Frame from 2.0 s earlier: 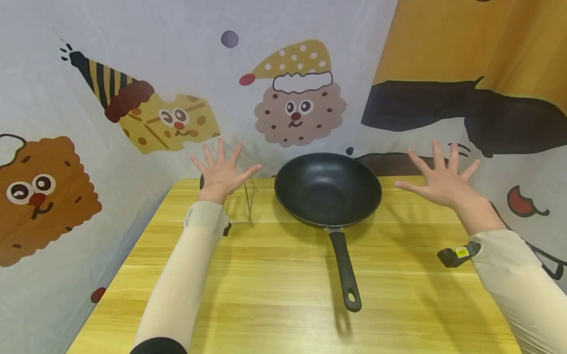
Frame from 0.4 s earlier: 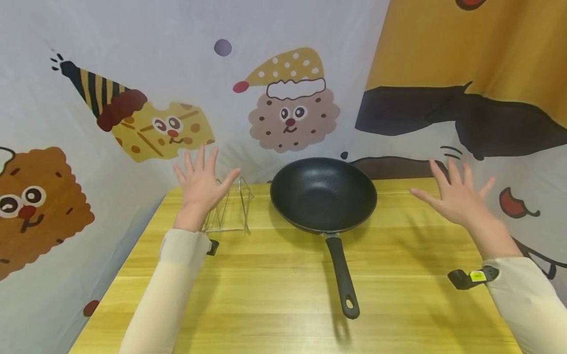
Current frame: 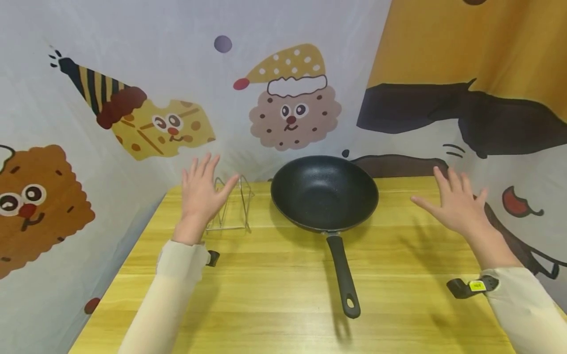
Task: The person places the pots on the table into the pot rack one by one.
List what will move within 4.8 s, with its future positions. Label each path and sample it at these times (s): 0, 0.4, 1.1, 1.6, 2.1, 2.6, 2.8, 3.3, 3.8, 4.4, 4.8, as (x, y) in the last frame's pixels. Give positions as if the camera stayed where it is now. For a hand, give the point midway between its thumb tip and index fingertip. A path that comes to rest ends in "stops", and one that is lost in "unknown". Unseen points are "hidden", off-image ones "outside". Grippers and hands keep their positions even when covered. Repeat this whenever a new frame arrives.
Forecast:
left hand: (228, 165) (232, 175) (241, 188) (248, 196) (263, 208) (280, 221) (285, 226) (307, 239) (322, 247) (333, 255) (336, 257)
right hand: (429, 181) (426, 190) (417, 200) (408, 207) (394, 216) (381, 224) (375, 227) (357, 233) (344, 237) (339, 240) (338, 242)

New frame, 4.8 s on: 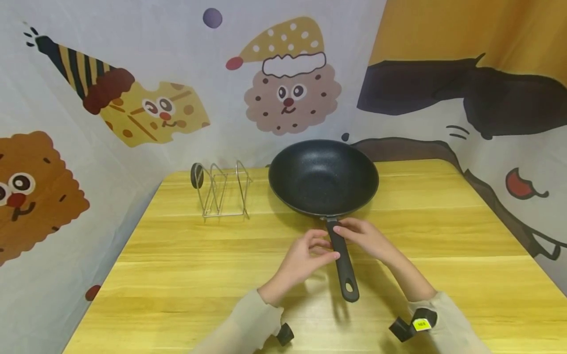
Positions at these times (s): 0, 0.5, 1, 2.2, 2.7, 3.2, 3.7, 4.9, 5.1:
black wok with long handle: (323, 179) (324, 179) (324, 178) (331, 168) (332, 151) (327, 154) (365, 145) (332, 110) (316, 111)
left hand: (335, 245) (337, 243) (346, 245) (333, 244) (329, 244) (330, 261) (324, 241) (311, 247) (305, 248)
right hand: (337, 229) (338, 230) (338, 230) (325, 221) (321, 217) (314, 225) (321, 215) (298, 216) (290, 219)

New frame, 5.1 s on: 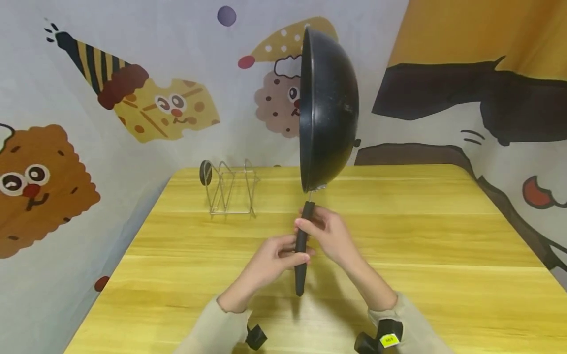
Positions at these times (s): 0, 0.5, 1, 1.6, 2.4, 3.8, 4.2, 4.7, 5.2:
black wok with long handle: (328, 110) (284, 101) (249, 97) (217, 96) (214, 116) (214, 139) (211, 140) (208, 140) (204, 143)
left hand: (312, 249) (283, 238) (254, 233) (230, 227) (227, 232) (233, 241) (228, 241) (219, 238) (215, 240)
right hand: (297, 219) (267, 213) (239, 210) (215, 208) (214, 213) (220, 221) (215, 219) (218, 214) (254, 202)

